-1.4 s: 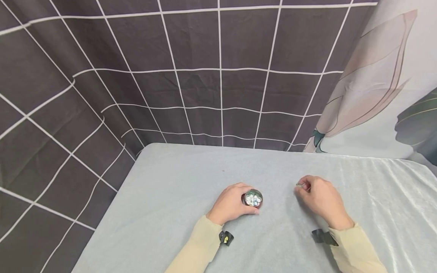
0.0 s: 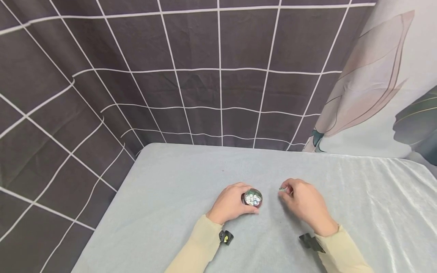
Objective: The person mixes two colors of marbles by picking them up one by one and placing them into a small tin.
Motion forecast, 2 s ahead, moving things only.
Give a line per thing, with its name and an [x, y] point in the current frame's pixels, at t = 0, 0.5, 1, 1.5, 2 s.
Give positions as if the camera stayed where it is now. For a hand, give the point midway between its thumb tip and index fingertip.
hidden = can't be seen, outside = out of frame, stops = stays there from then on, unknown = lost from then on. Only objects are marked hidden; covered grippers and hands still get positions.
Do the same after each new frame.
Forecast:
small green glass marble: [281, 190] [275, 192] [268, 194] [264, 196] hidden
right hand: [285, 193] [278, 195] [272, 197] [266, 199] unknown

